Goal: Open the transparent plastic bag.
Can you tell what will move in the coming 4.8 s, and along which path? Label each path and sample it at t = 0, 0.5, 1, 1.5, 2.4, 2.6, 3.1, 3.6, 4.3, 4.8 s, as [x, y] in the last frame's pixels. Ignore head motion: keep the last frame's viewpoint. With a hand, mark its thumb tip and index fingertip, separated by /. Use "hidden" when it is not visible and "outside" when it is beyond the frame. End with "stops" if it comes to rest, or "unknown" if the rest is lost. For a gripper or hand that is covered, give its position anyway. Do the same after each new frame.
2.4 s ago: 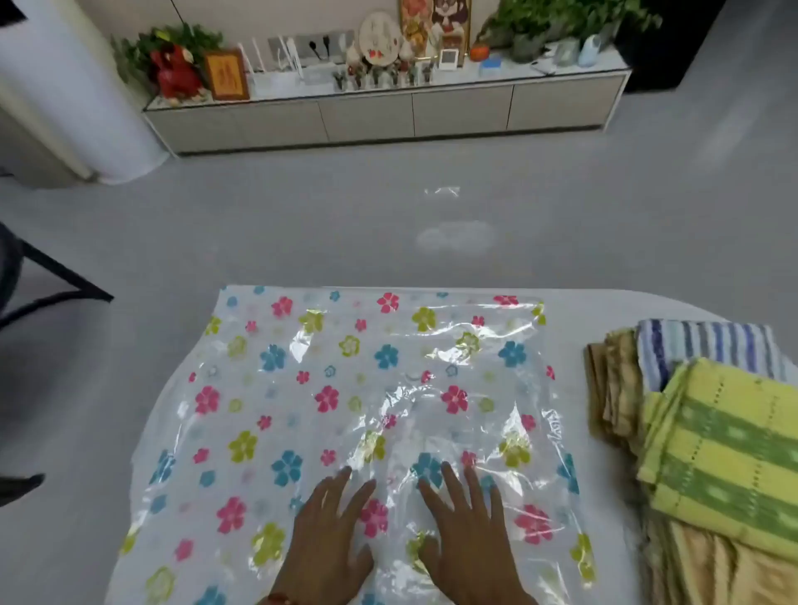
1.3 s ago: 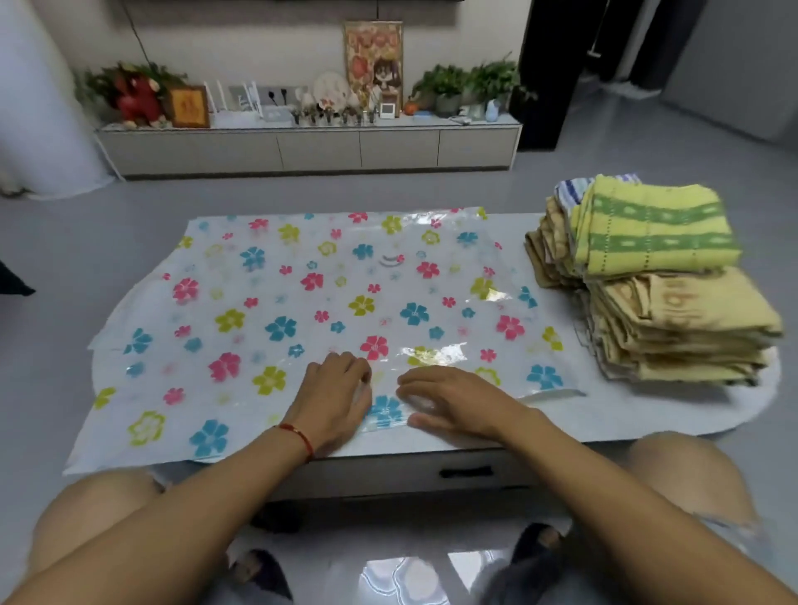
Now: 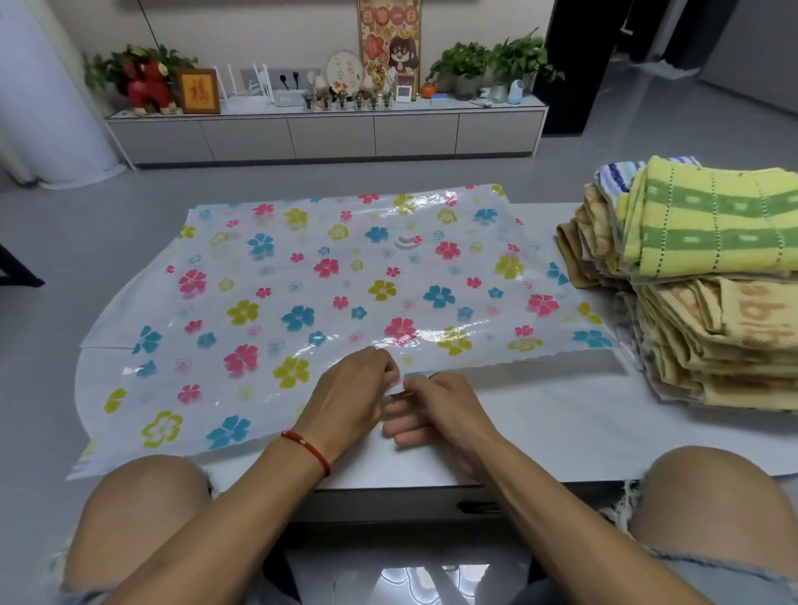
flower-patterned transparent plastic bag: [343, 306] [343, 295] [340, 296] [320, 298] [307, 306] [311, 299] [320, 300] [347, 300] [362, 302] [399, 311]
left hand: [386, 374]/[389, 380] [366, 359]/[388, 354] [413, 400]/[401, 340] [402, 393]/[375, 315] [427, 313]/[438, 263] [421, 318]/[438, 260] [394, 312]/[401, 237] [389, 355]/[430, 313] [339, 338]/[352, 312] [254, 315]/[278, 312]
right hand: [406, 385]/[389, 402] [410, 384]/[400, 411] [404, 396]/[427, 426] [458, 418]/[448, 369] [482, 380]/[473, 377] [490, 377]/[473, 340] [532, 392]/[535, 377] [404, 407]/[384, 384] [353, 406]/[344, 372] [360, 451]/[349, 444]

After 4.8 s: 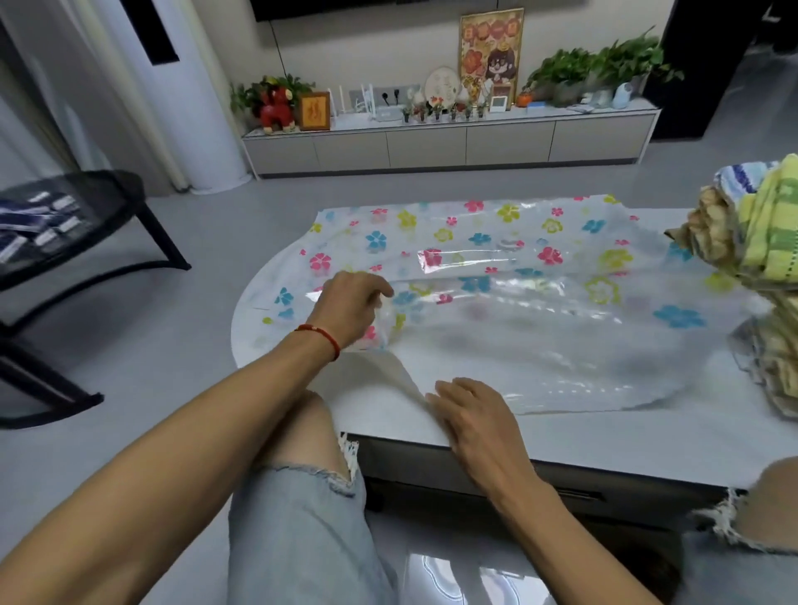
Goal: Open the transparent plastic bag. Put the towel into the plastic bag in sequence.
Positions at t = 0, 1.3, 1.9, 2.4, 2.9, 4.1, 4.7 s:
flower-patterned transparent plastic bag: [493, 299] [497, 300] [480, 291] [421, 310] [397, 304] [410, 301] [425, 295]
yellow towel with green bands: [773, 225] [773, 225] [773, 225] [773, 225] outside [534, 285] [527, 238]
left hand: [371, 290]/[388, 290] [304, 298]/[343, 292] [405, 306]/[434, 279] [432, 312]/[482, 248] [481, 309]/[501, 235] [486, 258]/[490, 181] [489, 257]/[495, 178]
right hand: [450, 418]/[440, 411] [370, 397]/[363, 408] [461, 358]/[486, 325] [470, 364]/[483, 317] outside [557, 276]/[538, 247] [520, 249]/[536, 233]

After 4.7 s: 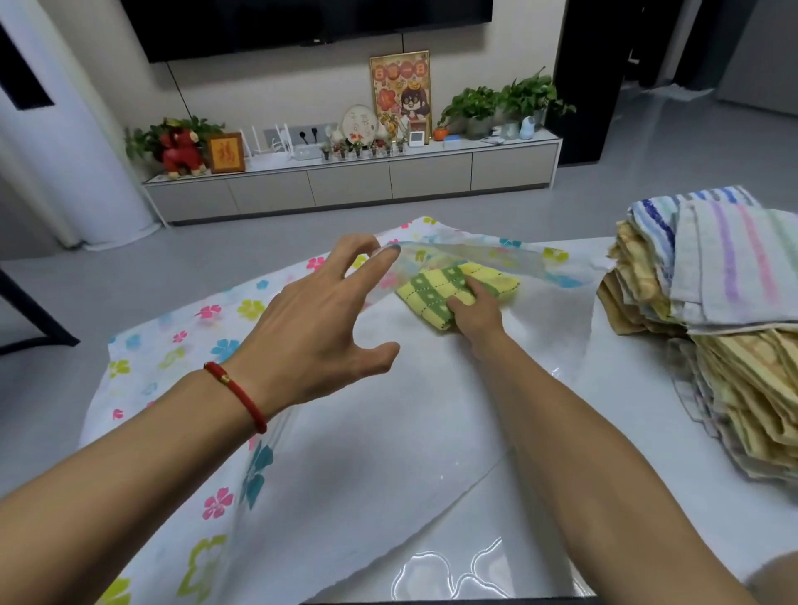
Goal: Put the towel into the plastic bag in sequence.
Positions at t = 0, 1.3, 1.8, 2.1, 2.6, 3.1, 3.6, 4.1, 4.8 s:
flower-patterned transparent plastic bag: [324, 412] [355, 403] [293, 453] [298, 430] [288, 435] [298, 438] [328, 427] [312, 432] [332, 411]
white towel with pastel stripes: [742, 268] [747, 267] [674, 437] [402, 346] [372, 331] [370, 358] stops
yellow towel with orange lettering: [761, 362] [761, 362] [761, 362] [761, 362] [761, 362] [761, 362] outside outside [298, 372]
left hand: [404, 348]/[399, 247] [420, 370]/[421, 314] [383, 409]/[382, 329] [358, 388]/[381, 251] [356, 394]/[375, 262] [403, 396]/[401, 280] [435, 399]/[447, 320] [349, 488]/[406, 407] [274, 455]/[281, 290]
right hand: [450, 301]/[464, 281] [792, 275]/outside [677, 376]/[628, 349] [431, 343]/[416, 313] [392, 346]/[376, 336] [609, 378]/[585, 376] outside outside/[776, 301] [309, 375]/[307, 337]

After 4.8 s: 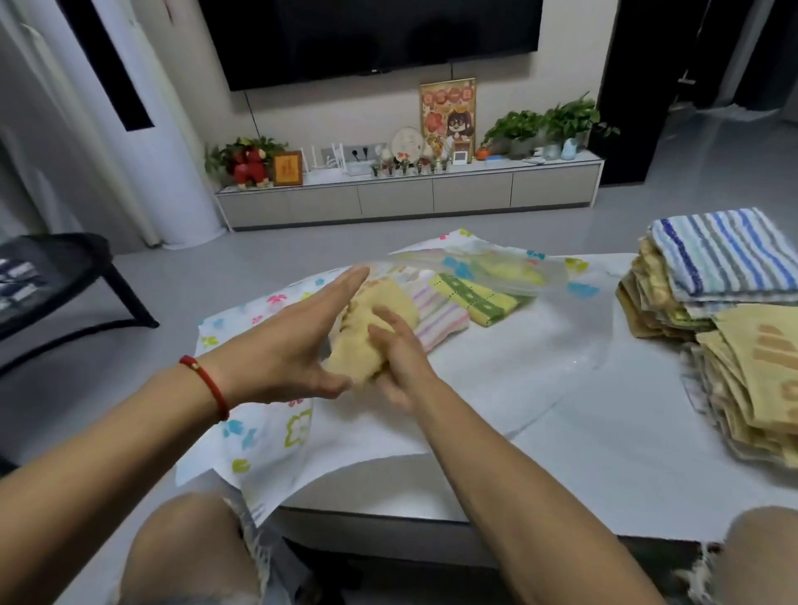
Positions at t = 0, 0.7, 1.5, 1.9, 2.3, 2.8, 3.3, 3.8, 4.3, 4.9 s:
flower-patterned transparent plastic bag: [393, 355] [398, 362] [378, 372] [363, 380] [377, 376] [365, 378] [373, 371] [381, 349] [369, 366] [373, 381]
yellow towel with orange lettering: [370, 327] [333, 360] [319, 367] stops
yellow towel with orange lettering: [763, 362] [763, 362] [763, 362] outside outside [724, 396] [457, 308] [476, 277] [487, 285] [487, 285]
left hand: [351, 382]/[363, 268] [335, 397]/[346, 281] [371, 383]/[391, 290] [456, 347]/[474, 287] [465, 333]/[475, 274] [471, 314]/[461, 237] [462, 292]/[456, 207] [458, 296]/[458, 215] [469, 308]/[471, 240] [472, 335]/[475, 265]
right hand: [368, 343]/[368, 314] [333, 401]/[328, 378] [466, 381]/[453, 372] outside outside [703, 360]/[680, 329] [476, 310]/[468, 274] [497, 288]/[497, 269] [529, 341]/[517, 328] outside

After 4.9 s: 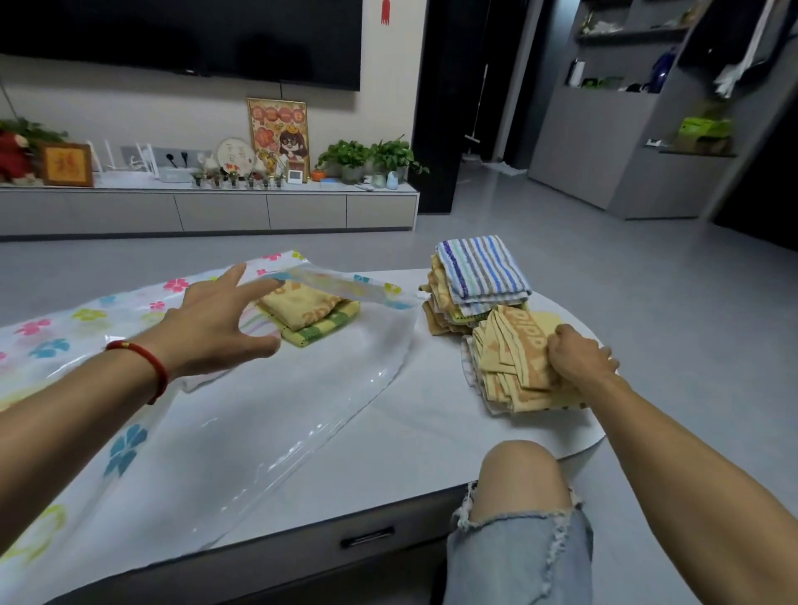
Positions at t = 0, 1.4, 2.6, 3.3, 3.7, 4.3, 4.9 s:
flower-patterned transparent plastic bag: [168, 405] [151, 392] [177, 393] [186, 386] [152, 409] [191, 381] [190, 353]
yellow towel with orange lettering: [530, 355] [229, 306] [215, 334] stops
white towel with red, blue and brown stripes: hidden [539, 362] [539, 362] [522, 363] [467, 381] [219, 395] [100, 372]
left hand: [281, 344]/[283, 278] [197, 326]/[210, 229] [248, 342]/[259, 263] [246, 384]/[270, 307] [177, 477]/[194, 421] [67, 480]/[90, 331] [75, 445]/[100, 293]
right hand: [562, 343]/[561, 344] [230, 310]/[234, 286] [455, 343]/[445, 342] [540, 355]/[534, 339] [481, 367]/[462, 347] [251, 388]/[236, 354] [75, 399]/[83, 381]

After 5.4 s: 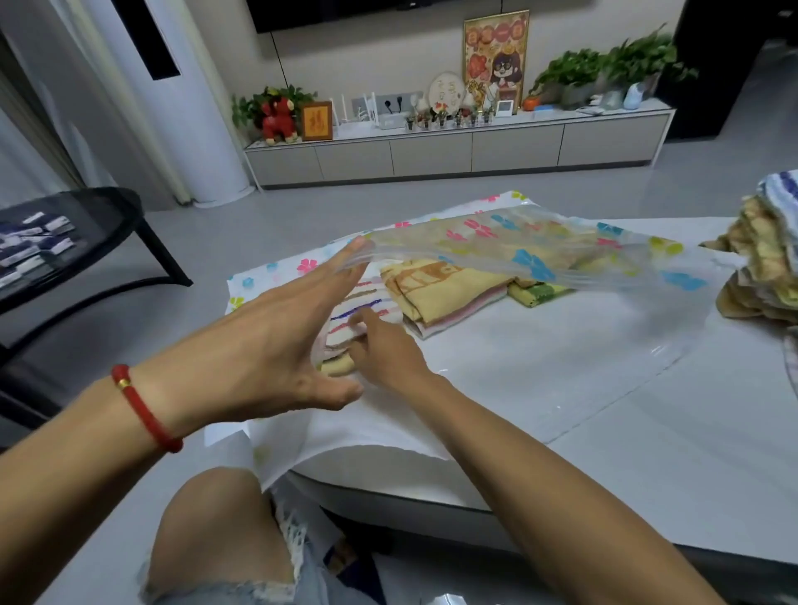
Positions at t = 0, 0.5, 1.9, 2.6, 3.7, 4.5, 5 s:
flower-patterned transparent plastic bag: [468, 318] [464, 328] [453, 347] [423, 349] [449, 340] [445, 324] [450, 341]
white towel with green stripes: outside outside outside [767, 375] [587, 282] [598, 270] [620, 298]
left hand: [365, 391]/[384, 244] [385, 394]/[393, 257] [562, 331]/[579, 277] [570, 252]/[551, 200] [570, 253]/[558, 208] [558, 263]/[570, 211] [581, 325]/[597, 251]
right hand: [357, 342]/[350, 320] [351, 375]/[339, 353] outside [778, 353]/[724, 315] [580, 294]/[587, 284] [523, 293]/[529, 265] outside

